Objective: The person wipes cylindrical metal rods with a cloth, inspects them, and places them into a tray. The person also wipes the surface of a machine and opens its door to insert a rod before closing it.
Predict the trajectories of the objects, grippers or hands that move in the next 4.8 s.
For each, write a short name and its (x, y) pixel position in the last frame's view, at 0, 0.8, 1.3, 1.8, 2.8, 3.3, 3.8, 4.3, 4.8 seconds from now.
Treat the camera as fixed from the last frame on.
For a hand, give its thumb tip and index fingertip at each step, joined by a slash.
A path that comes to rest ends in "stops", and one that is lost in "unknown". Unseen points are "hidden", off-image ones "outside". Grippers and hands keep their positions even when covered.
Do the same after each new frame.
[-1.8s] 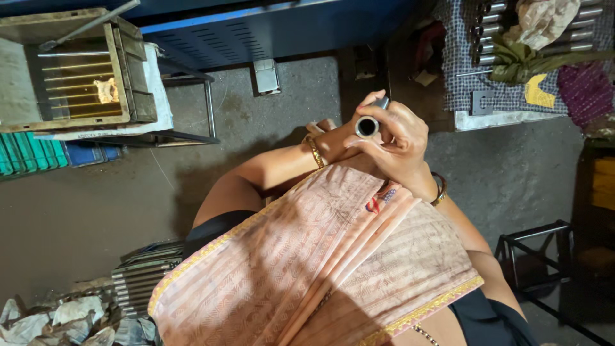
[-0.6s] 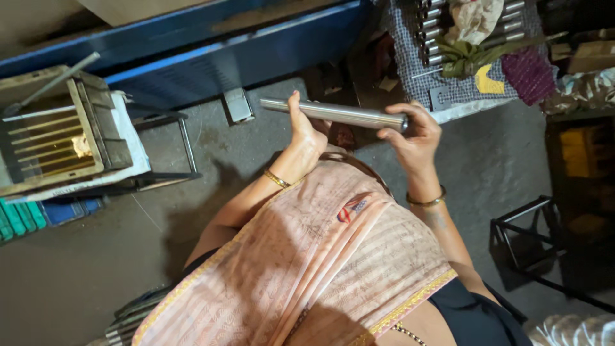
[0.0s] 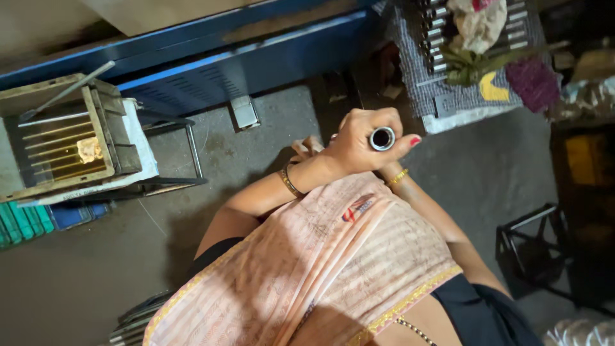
hollow steel rod: (381, 140) (378, 162) (374, 153) (376, 149) (412, 145) (407, 167) (392, 83) (335, 67) (358, 116)
left hand: (409, 139)/(388, 137) (397, 183)/(408, 179) (382, 170)/(391, 175) (383, 160)/(396, 163) (424, 166)/(418, 151) (419, 194)/(429, 165) (406, 112)/(401, 94) (316, 22)/(318, 44) (351, 80)/(367, 94)
right hand: (379, 135)/(362, 135) (344, 147)/(350, 143) (348, 131)/(359, 135) (351, 128)/(357, 130) (364, 128)/(362, 114) (359, 134)/(361, 121) (357, 124)/(373, 98) (375, 123)/(401, 97) (335, 129)/(354, 105)

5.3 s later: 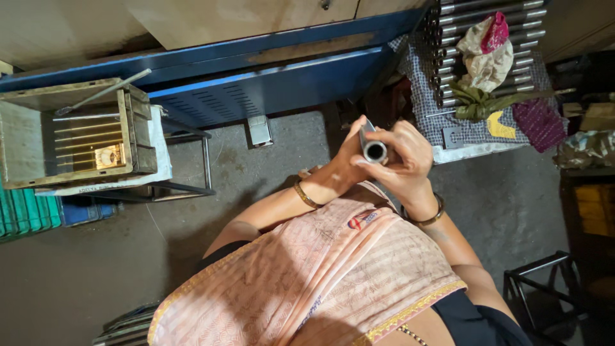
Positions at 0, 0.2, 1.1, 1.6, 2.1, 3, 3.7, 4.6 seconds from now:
hollow steel rod: (372, 143) (360, 125) (323, 81) (245, 60) (142, 104) (74, 159) (82, 164) (82, 164)
left hand: (361, 114)/(378, 130) (340, 100)/(352, 111) (283, 22)/(278, 34) (249, 34)/(247, 48) (164, 90)/(153, 107) (125, 144)/(123, 139) (111, 149)/(111, 144) (168, 76)/(174, 71)
right hand: (353, 158)/(372, 136) (378, 157)/(398, 140) (359, 134)/(361, 125) (308, 101)/(307, 93) (207, 115)/(214, 110) (106, 162)/(114, 147) (114, 151)/(105, 149) outside

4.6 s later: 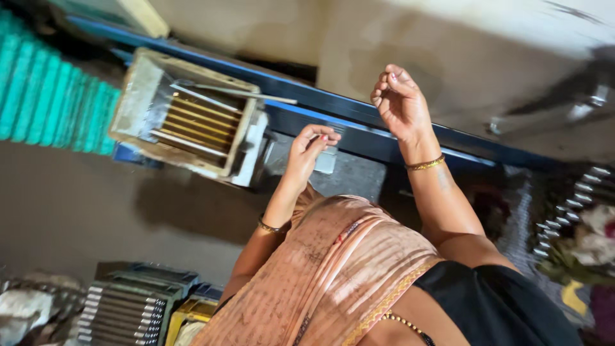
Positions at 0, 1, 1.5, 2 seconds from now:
left hand: (326, 136)/(331, 133) (486, 218)/(489, 216) (483, 210)/(489, 180) (512, 189)/(511, 181)
right hand: (390, 80)/(389, 72) (563, 229)/(580, 222) outside (496, 207)/(503, 183)

